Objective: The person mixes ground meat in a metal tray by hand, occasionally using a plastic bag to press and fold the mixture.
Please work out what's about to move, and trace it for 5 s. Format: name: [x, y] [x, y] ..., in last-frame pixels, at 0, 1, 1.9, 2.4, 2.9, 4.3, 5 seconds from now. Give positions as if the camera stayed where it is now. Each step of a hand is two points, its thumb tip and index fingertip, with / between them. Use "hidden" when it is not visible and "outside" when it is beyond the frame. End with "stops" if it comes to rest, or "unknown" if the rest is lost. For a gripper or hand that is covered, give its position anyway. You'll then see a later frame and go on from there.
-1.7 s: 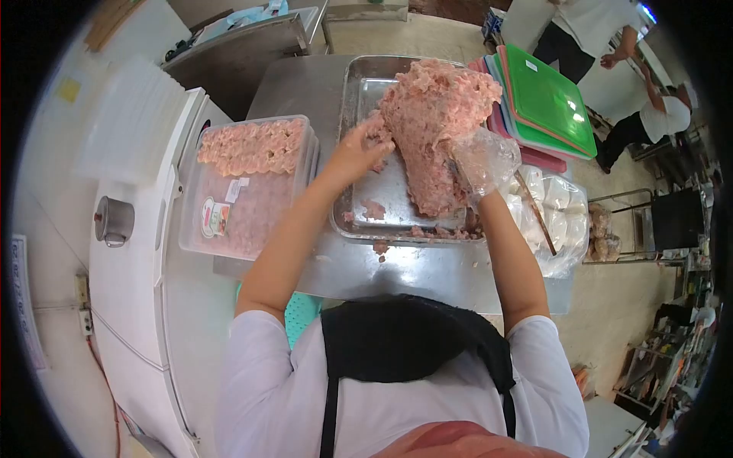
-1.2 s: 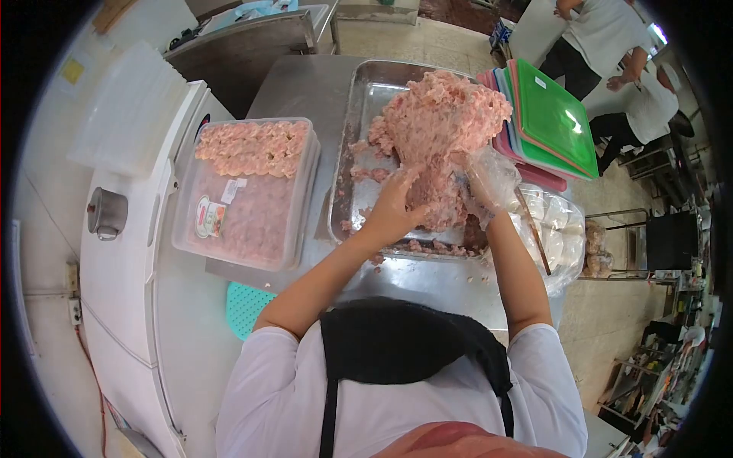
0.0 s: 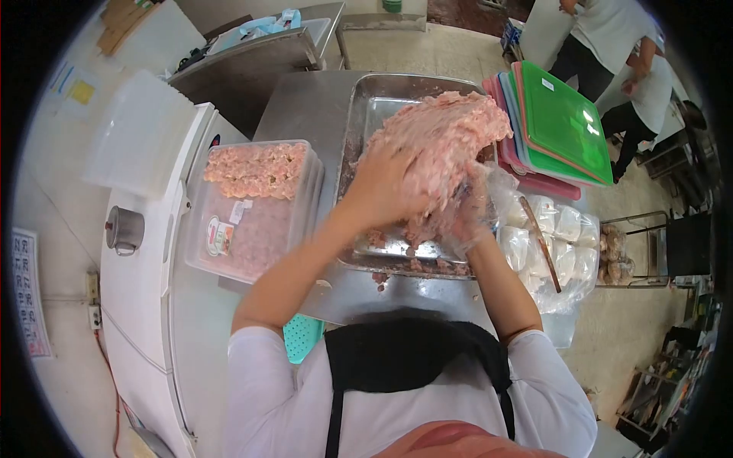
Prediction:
mass of ground meat: [438, 151] [431, 106] [432, 118] [420, 112] [426, 114] [413, 159] [413, 159]
clear plastic bag: [473, 208] [477, 160] [459, 147] [467, 149] [412, 146] [489, 219] [484, 220]
left hand: [428, 200]/[420, 142] [405, 90]/[408, 53] [406, 91]/[408, 60] [394, 95]/[396, 66] [387, 96]/[392, 68] [348, 203]/[347, 173] [347, 222]/[347, 194]
right hand: [469, 158]/[438, 152] [485, 138]/[479, 128] [411, 168]/[416, 157] [446, 124]/[432, 122] [378, 150]/[379, 143] [498, 193]/[468, 178] [520, 196]/[480, 176]

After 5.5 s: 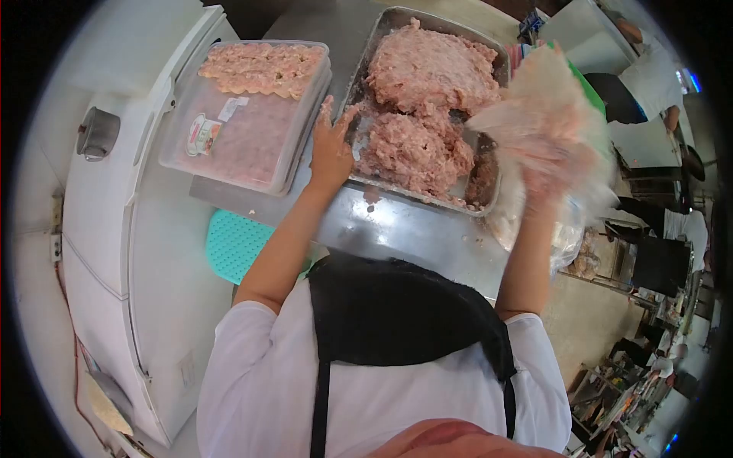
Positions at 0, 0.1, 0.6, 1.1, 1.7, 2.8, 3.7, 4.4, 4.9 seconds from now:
mass of ground meat: [427, 92] [427, 92] [427, 92] [427, 92] [427, 92] [449, 83] [431, 80] [425, 76] [428, 73]
clear plastic bag: [544, 132] [484, 149] [498, 165] [556, 138] [518, 77] [483, 143] [451, 101] [436, 97] [416, 92]
left hand: [336, 146]/[356, 106] [336, 145]/[358, 105] [361, 208]/[375, 198] [360, 214]/[371, 202] [352, 218]/[368, 209] [381, 152]/[396, 137] [376, 132]/[375, 99] stops
right hand: [592, 159]/[544, 106] [533, 132]/[504, 112] [558, 162]/[510, 130] [613, 159]/[563, 107] [490, 60]/[499, 59] [445, 143]/[446, 124] [421, 91]/[422, 78] [404, 85]/[400, 73] [387, 89]/[380, 79]

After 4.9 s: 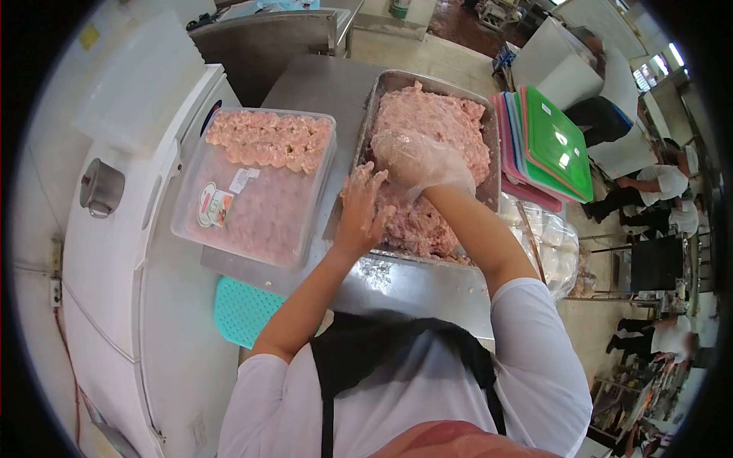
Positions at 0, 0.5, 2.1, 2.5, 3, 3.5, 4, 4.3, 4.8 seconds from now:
mass of ground meat: [431, 143] [425, 159] [424, 161] [424, 161] [424, 161] [423, 163] [423, 160] [427, 153] [427, 153]
clear plastic bag: [421, 163] [475, 221] [489, 214] [480, 193] [496, 223] [470, 213] [471, 241] [471, 247] [485, 212]
right hand: [395, 163]/[387, 152] [446, 216]/[437, 196] [532, 204]/[499, 175] [453, 183]/[449, 162] [470, 233]/[462, 205] [439, 197]/[436, 178] [445, 237]/[439, 211] [444, 243]/[458, 209] [468, 190]/[478, 168]

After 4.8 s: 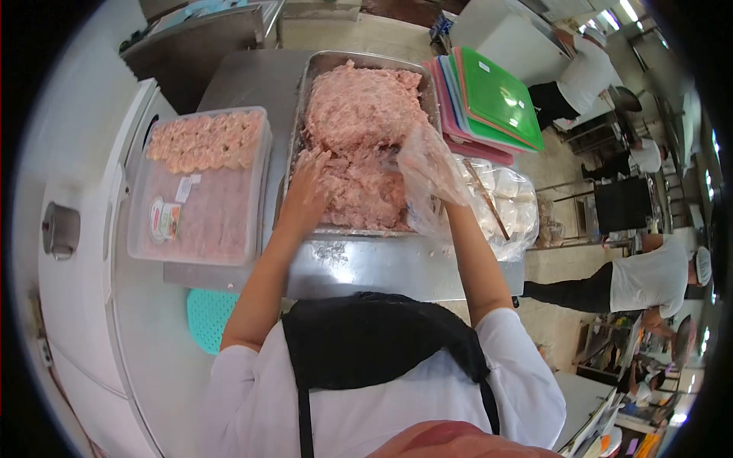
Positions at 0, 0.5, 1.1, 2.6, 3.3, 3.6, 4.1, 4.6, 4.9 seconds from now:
clear plastic bag: [431, 174] [419, 171] [418, 193] [441, 139] [444, 152] [435, 151] [408, 92] stops
left hand: [326, 187]/[326, 154] [372, 192]/[370, 157] [406, 196]/[414, 196] [328, 186]/[329, 165] [330, 191]/[328, 168] [331, 192]/[329, 168] [339, 179]/[332, 147] [357, 142]/[352, 124] [355, 146]/[350, 128]
right hand: [408, 155]/[417, 132] [388, 161]/[404, 128] [395, 186]/[397, 158] [422, 127]/[421, 120] [420, 146]/[417, 142] [408, 131]/[405, 122] [373, 83]/[376, 76] [366, 78]/[375, 71] [365, 75]/[385, 69]

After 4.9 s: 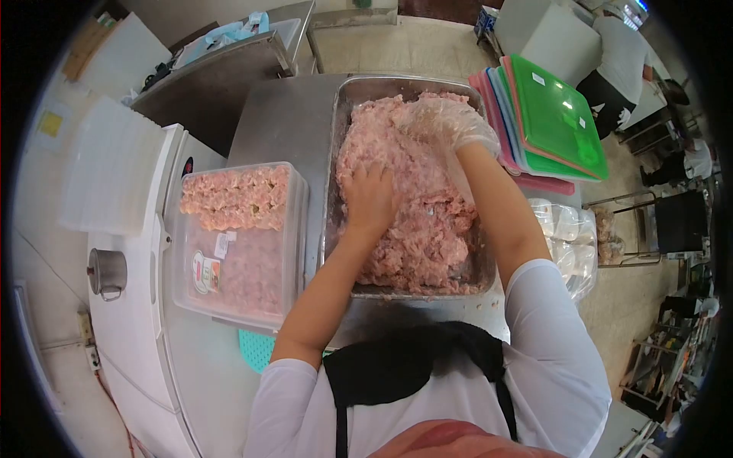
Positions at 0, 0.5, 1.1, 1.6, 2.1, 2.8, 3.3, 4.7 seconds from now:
clear plastic bag: [449, 127] [452, 146] [464, 158] [477, 185] [479, 268] [476, 290] [469, 272] [466, 266]
left hand: [398, 195]/[390, 176] [398, 198]/[392, 175] [401, 195]/[395, 173] [401, 195]/[395, 172] [374, 227]/[375, 201] [327, 236]/[323, 209] [352, 250]/[350, 221] [367, 258]/[370, 230]
right hand: [400, 113]/[424, 97] [415, 137]/[423, 120] [432, 149]/[438, 145] [444, 182]/[448, 174] [447, 262]/[457, 246] [460, 285]/[467, 270] [432, 286]/[441, 258] [440, 265]/[448, 247]

